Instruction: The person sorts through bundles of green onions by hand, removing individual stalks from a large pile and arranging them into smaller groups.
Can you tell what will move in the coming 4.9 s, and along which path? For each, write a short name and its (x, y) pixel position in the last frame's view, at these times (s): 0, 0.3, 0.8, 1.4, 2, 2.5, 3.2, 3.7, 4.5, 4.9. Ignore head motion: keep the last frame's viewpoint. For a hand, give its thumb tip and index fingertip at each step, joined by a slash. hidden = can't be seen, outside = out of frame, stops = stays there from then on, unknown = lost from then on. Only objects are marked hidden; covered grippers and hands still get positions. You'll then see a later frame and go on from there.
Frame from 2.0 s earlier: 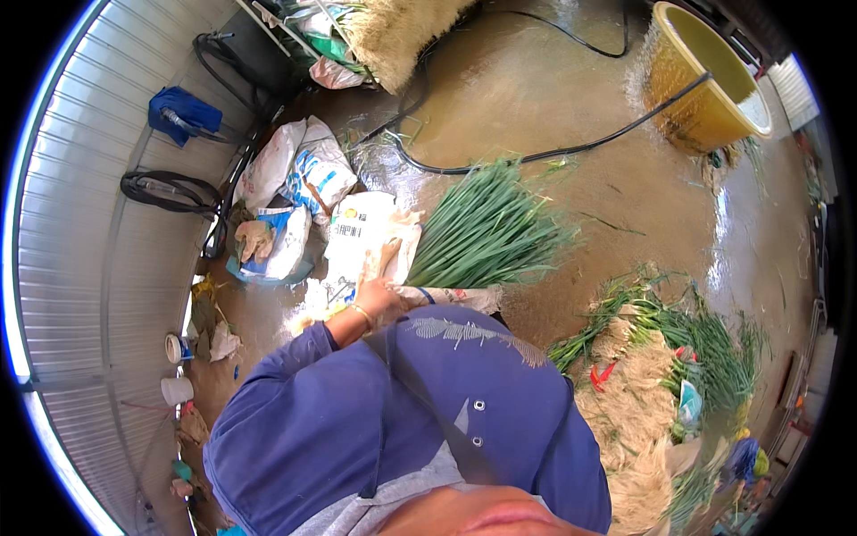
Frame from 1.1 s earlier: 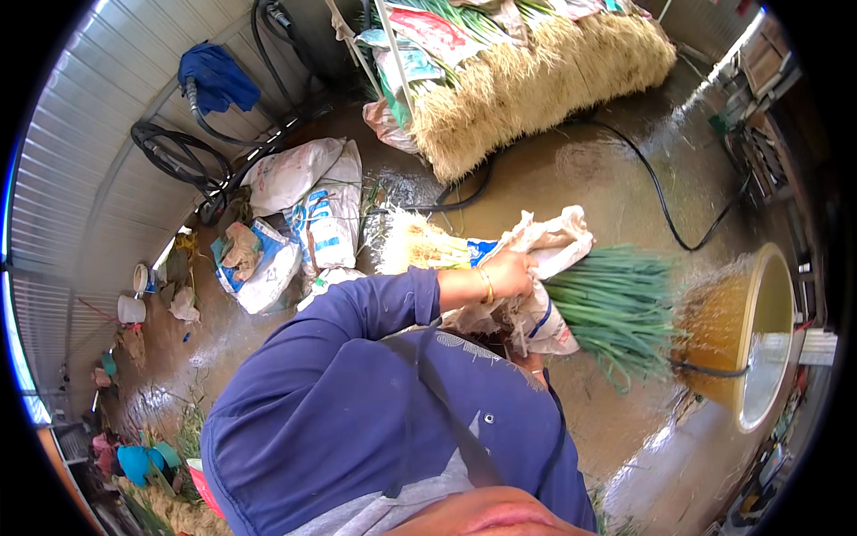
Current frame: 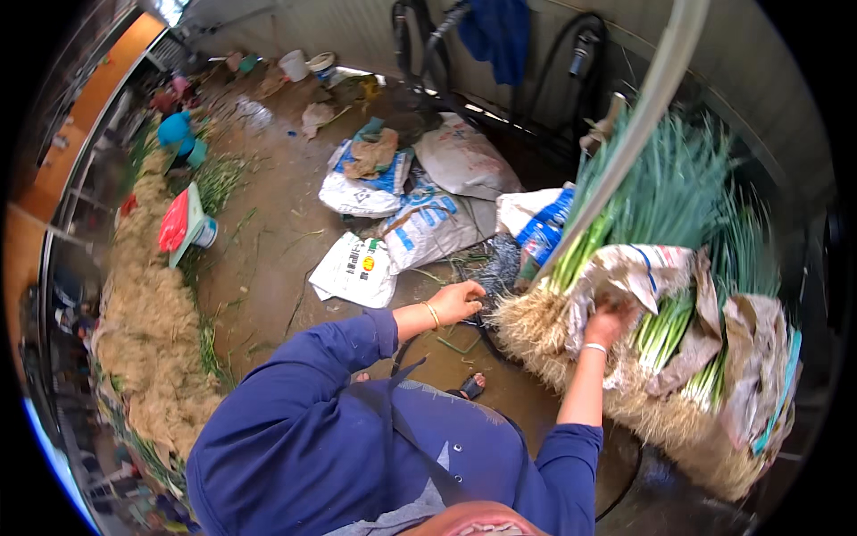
beige woven sack: hidden hidden hidden (103, 336) (103, 336) (103, 336) (103, 336) (103, 336) (101, 329) (80, 308)
large loose bundle of green onions: hidden hidden hidden hidden (94, 356) (94, 356) (94, 356) (94, 356) (95, 342) (91, 298)
left hand: (479, 307)/(482, 294) (326, 319)/(325, 315) (253, 379)/(259, 382) (242, 414)/(246, 417) (197, 382)/(198, 385) (165, 343)/(165, 344) (146, 321)/(147, 322) (106, 387)/(108, 396) (88, 345)/(91, 346) (75, 285)/(76, 285)
right hand: (609, 299)/(631, 298) (636, 333)/(653, 332) (314, 283)/(319, 272) (273, 269)/(276, 267) (201, 274)/(202, 274) (192, 255)/(195, 254) (178, 251)/(182, 250) (114, 297)/(116, 297) (109, 331)/(112, 335) (108, 307)/(112, 313)

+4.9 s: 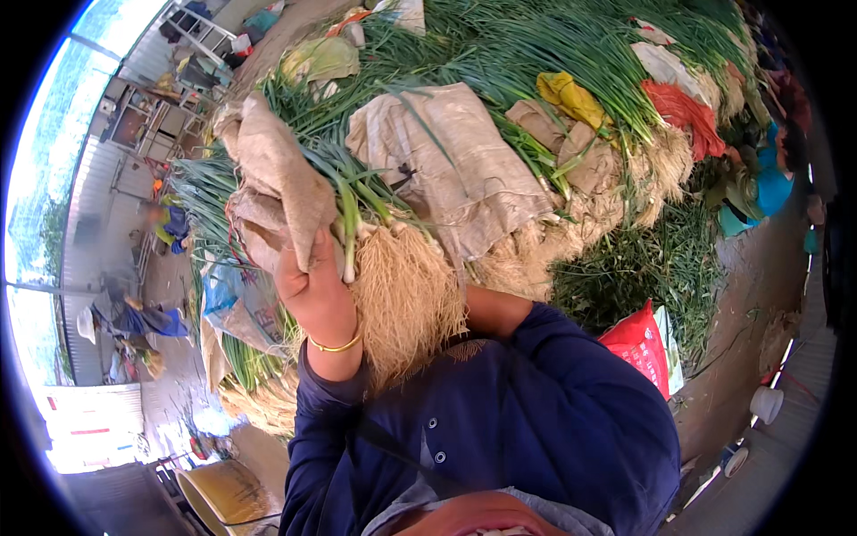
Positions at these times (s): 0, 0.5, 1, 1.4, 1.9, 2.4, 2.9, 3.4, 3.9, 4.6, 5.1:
beige woven sack: (281, 185) (532, 60) (386, 209) (393, 258) (425, 266) (304, 133) (340, 236) (389, 220) stops
large loose bundle of green onions: (362, 221) (596, 114) (575, 100) stops
left hand: (317, 229)/(321, 218) (526, 2)/outside (211, 255)/(188, 265) (343, 356)/(347, 346) (252, 338)/(256, 323) (123, 315)/(114, 303) (271, 368)/(258, 366) (400, 286)/(383, 257) (438, 249)/(422, 226) (457, 269)/(436, 265) (449, 257)/(431, 252)
right hand: (386, 275)/(377, 278) (565, 167)/(544, 167) (544, 55)/(529, 58) (576, 260)/(586, 244) (560, 255)/(564, 244) (441, 33)/(431, 41) (448, 172)/(449, 140) (621, 368)/(631, 363) (607, 353)/(611, 351) (655, 323)/(658, 315) (645, 275)/(649, 268)

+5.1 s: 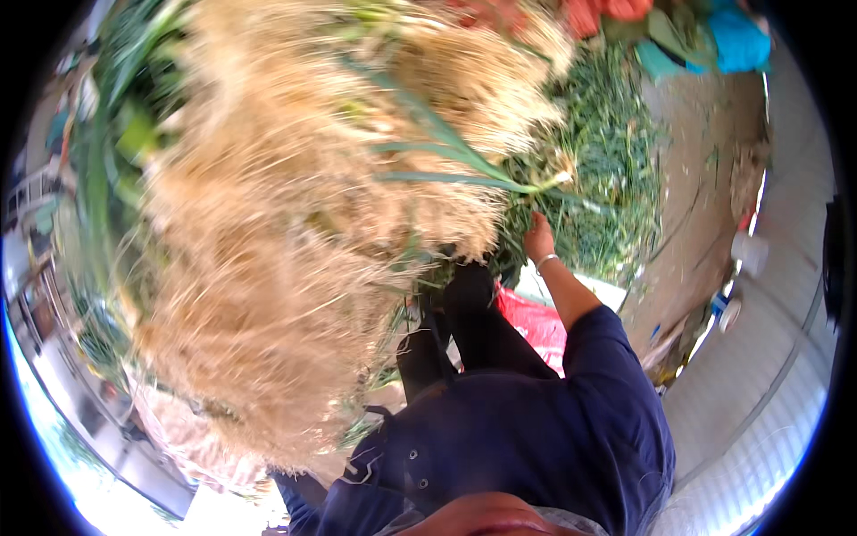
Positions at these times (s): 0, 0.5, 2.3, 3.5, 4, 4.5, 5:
small bunch of green onions: (509, 184) (540, 137) (391, 430) (366, 463) (360, 433) (390, 423) (405, 411)
left hand: (250, 421)/(238, 419) (236, 405)/(219, 408) (428, 422)/(429, 411) (387, 448)/(395, 439) (394, 428)/(386, 415) (420, 413)/(425, 409) (447, 398)/(443, 394)
right hand: (529, 229)/(534, 213) (539, 146)/(544, 97) (553, 280)/(542, 260) (290, 436)/(275, 422) (376, 422)/(377, 412) (412, 411)/(411, 400) (464, 345)/(453, 324)

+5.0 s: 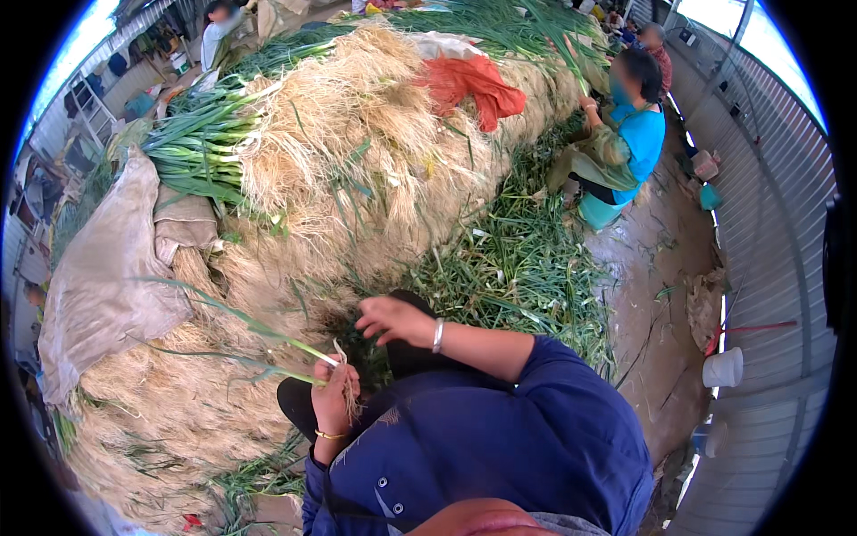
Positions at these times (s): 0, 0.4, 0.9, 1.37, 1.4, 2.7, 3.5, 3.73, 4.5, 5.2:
small bunch of green onions: (288, 355) (285, 358) (193, 427) (247, 396) (247, 398) (277, 355) (305, 365) (296, 360) (252, 378) (273, 362)
left hand: (338, 365)/(336, 360) (333, 368)/(339, 371) (228, 414)/(234, 405) (265, 379)/(272, 374) (266, 378)/(273, 372) (295, 353)/(295, 344) (307, 375)/(321, 360) (303, 365)/(318, 349) (282, 362)/(294, 357) (294, 362)/(300, 356)
right hand: (373, 304)/(369, 307) (332, 362)/(334, 361) (273, 229)/(248, 181) (310, 223)/(284, 201) (304, 223)/(280, 201) (275, 331)/(282, 332) (331, 340)/(322, 340) (364, 358)/(353, 353) (295, 251)/(285, 238) (327, 334)/(332, 335)

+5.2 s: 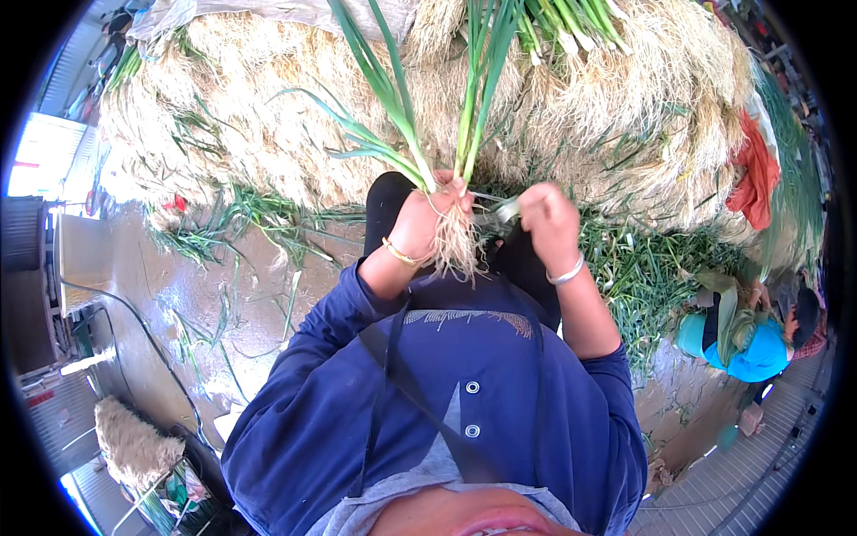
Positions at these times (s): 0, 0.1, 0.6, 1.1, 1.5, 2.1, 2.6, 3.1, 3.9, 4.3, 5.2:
small bunch of green onions: (439, 161) (444, 164) (438, 171) (403, 157) (404, 152) (421, 157) (451, 171) (461, 172) (414, 152) (413, 142) (453, 155)
left hand: (462, 183)/(470, 183) (463, 184)/(476, 191) (442, 176)/(468, 180) (431, 197)/(453, 186) (458, 186)/(470, 180) (468, 183)/(479, 169) (479, 198)/(480, 186) (494, 216)/(486, 205) (445, 190)/(444, 197) (450, 174)/(464, 152) (478, 183)/(478, 175)
right hand: (518, 195)/(519, 200) (525, 170)/(517, 171) (512, 218)/(514, 214) (609, 221)/(613, 215) (560, 75)/(563, 61) (495, 168)/(503, 158) (549, 175)/(537, 188) (483, 186)/(506, 190) (558, 155)/(565, 134) (491, 179)/(498, 166) (555, 247)/(562, 241)

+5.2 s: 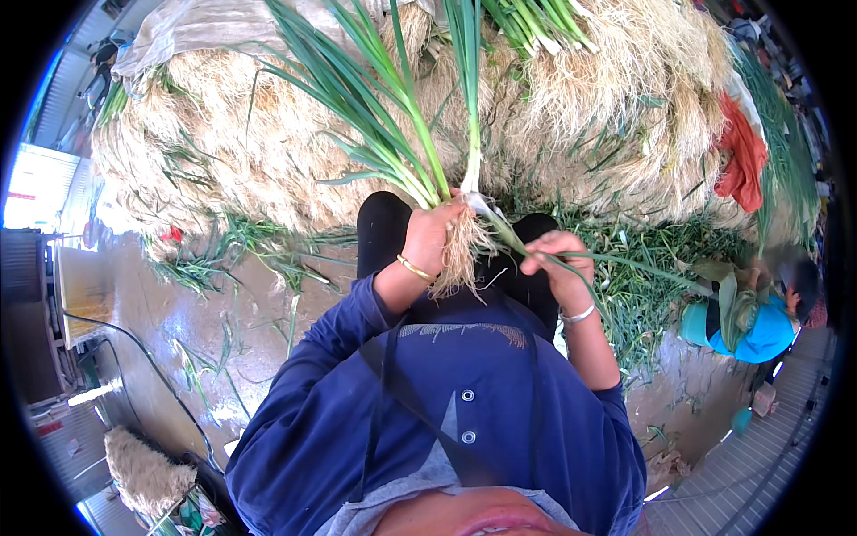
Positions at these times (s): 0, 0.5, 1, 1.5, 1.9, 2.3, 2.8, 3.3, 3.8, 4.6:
small bunch of green onions: (431, 174) (436, 202) (387, 185) (423, 161) (438, 180) (441, 183) (419, 186) (445, 178) (449, 178) (430, 183)
left hand: (458, 200)/(458, 191) (446, 248)/(472, 244) (407, 243)/(413, 245) (452, 192)/(469, 172) (476, 217)/(481, 211) (471, 222)/(482, 202) (446, 217)/(456, 206) (475, 213)/(481, 209) (473, 216)/(485, 210) (450, 230)/(466, 208)
right hand: (539, 256)/(545, 250) (505, 181)/(508, 149) (569, 130)/(566, 112) (494, 180)/(503, 155) (487, 145)/(487, 156) (580, 248)/(566, 246) (573, 64)/(577, 49) (483, 190)/(484, 205) (546, 187)/(527, 180) (598, 206)/(584, 189)

